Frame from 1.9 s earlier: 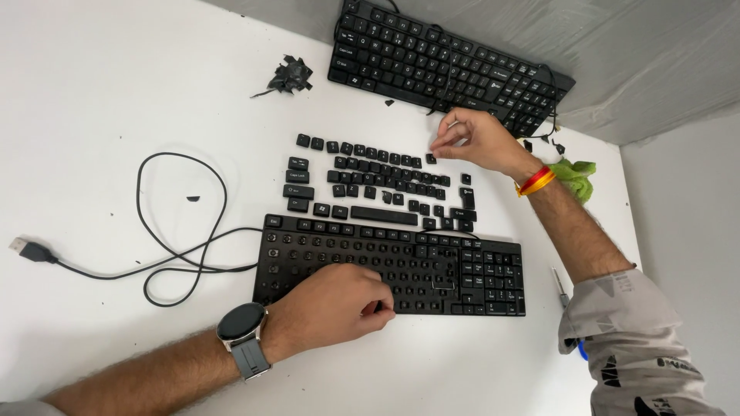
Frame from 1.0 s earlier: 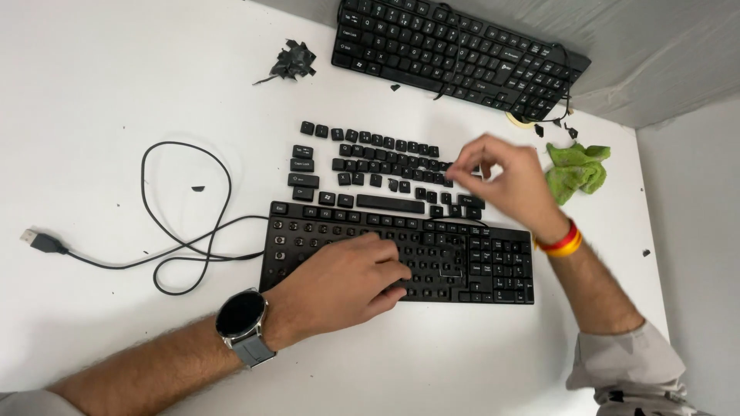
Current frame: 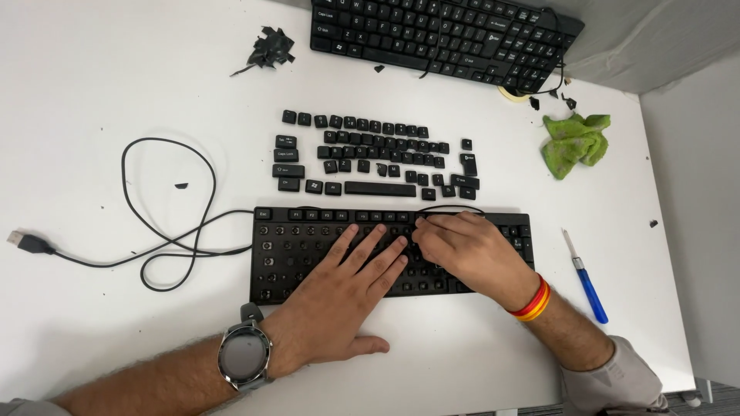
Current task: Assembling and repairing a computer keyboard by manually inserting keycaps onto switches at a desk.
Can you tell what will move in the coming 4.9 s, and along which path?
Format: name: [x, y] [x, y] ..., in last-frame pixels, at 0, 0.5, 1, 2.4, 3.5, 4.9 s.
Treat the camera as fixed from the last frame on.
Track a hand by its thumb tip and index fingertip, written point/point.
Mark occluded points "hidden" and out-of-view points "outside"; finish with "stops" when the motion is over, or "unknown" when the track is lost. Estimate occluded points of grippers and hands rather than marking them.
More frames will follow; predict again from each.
black number-row keycap: hidden hidden [464, 135] [433, 135] stops
right hand: [427, 245]/[426, 239] [429, 245]/[430, 241] [470, 130]/[484, 122] [436, 133]/[444, 117] [435, 240]/[437, 223] [435, 242]/[441, 234]

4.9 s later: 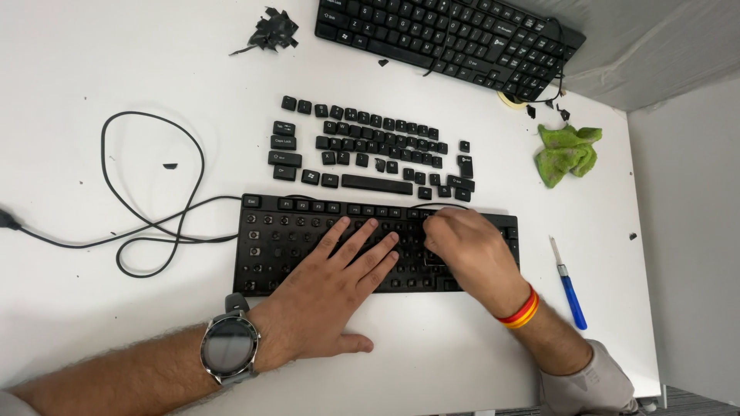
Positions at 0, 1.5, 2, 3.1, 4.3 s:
black number-row keycap: hidden [393, 240] [450, 153] [441, 134] [443, 126]
right hand: [427, 240]/[434, 232] [400, 251]/[398, 235] [450, 161]/[452, 152] [448, 138]/[446, 128] [442, 251]/[440, 237]

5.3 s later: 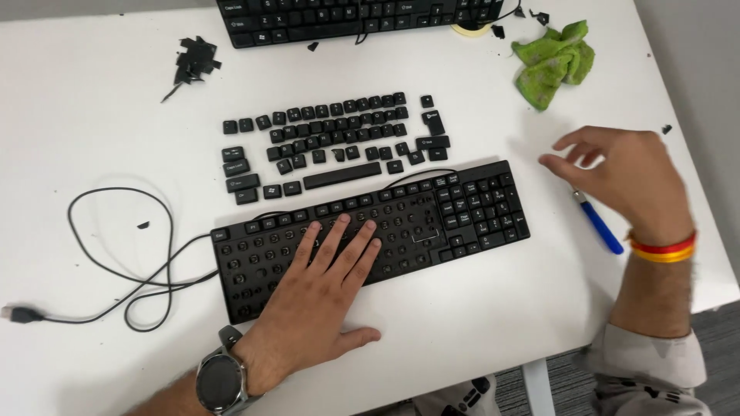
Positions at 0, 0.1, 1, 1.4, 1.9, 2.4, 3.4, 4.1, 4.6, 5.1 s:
blue-handled screwdriver: [590, 213] [590, 213] [593, 137] [503, 171] [531, 175] [496, 208] [497, 199] [490, 204] [507, 222] [508, 234]
right hand: [544, 159]/[558, 149] [570, 173]/[591, 155] [599, 147]/[587, 139] [505, 180]/[502, 171] [521, 176]/[532, 185] [475, 214]/[481, 198] [456, 196]/[466, 202] [450, 198]/[468, 198] [471, 222]/[475, 216] [463, 230]/[473, 226]

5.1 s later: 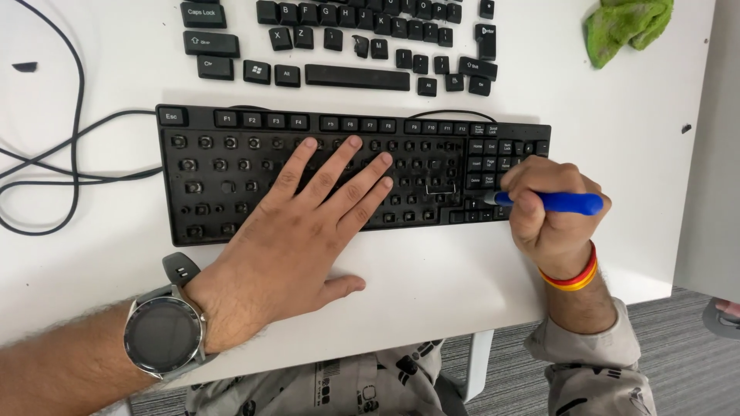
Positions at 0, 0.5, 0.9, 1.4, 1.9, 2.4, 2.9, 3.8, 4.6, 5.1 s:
blue-handled screwdriver: [530, 201] [515, 213] [530, 212] [499, 221] [493, 227] [488, 232] [489, 228] [475, 234] [491, 187] [649, 86]
right hand: [514, 190]/[518, 186] [490, 203]/[504, 197] [536, 222]/[527, 198] [491, 230]/[486, 204] [479, 236]/[480, 209] [473, 242]/[479, 215] [483, 243]/[489, 214] [463, 251]/[467, 221] [529, 180]/[506, 180] [663, 81]/[672, 93]

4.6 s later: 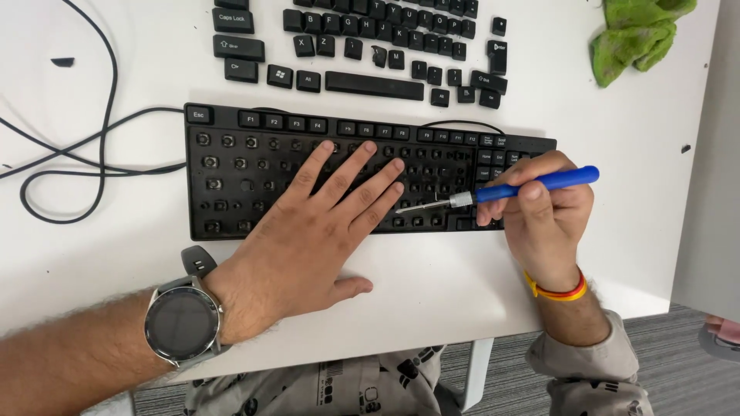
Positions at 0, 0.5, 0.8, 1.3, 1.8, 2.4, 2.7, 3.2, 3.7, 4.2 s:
blue-handled screwdriver: [499, 192] [652, 97] [602, 109] [588, 117] stops
black Esc keycap: [199, 114] [199, 114] [199, 114] [199, 114] [199, 114] [199, 114] [237, 107] [229, 104] stops
left hand: [371, 290]/[402, 184] [372, 292]/[407, 186] [376, 289]/[405, 185] [375, 284]/[403, 181] [374, 285]/[403, 181] [330, 228]/[354, 132] [216, 123]/[181, 119] [155, 82]/[161, 103] [201, 120]/[179, 97] [197, 121]/[175, 91]
right hand: [538, 186]/[515, 187] [671, 92]/[681, 105] [612, 119]/[625, 112] [593, 131]/[611, 112] [540, 128]/[561, 111] [494, 149]/[507, 140] stops

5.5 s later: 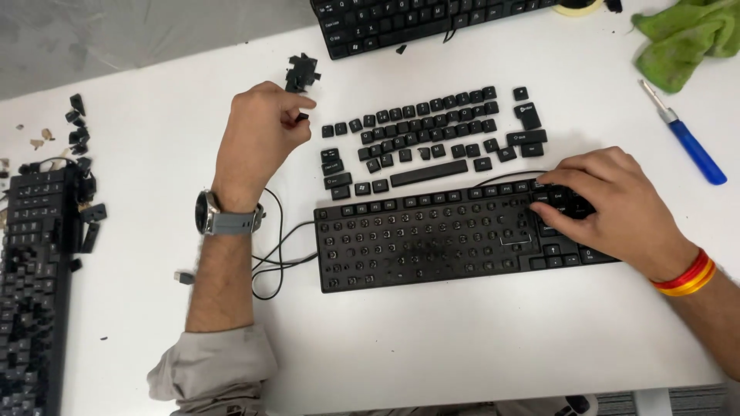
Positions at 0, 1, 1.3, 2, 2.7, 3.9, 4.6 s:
black Esc keycap: [302, 117] [321, 110] [321, 110] [330, 118] stops
black F1 keycap: [347, 210] [347, 210] [347, 210] [347, 210] [347, 210] [356, 203] [341, 176]
left hand: [302, 124]/[311, 106] [318, 116]/[321, 97] [317, 116]/[320, 97] [328, 154]/[331, 142] [345, 223]/[339, 218] [355, 208]/[350, 201] [341, 183]/[341, 167]

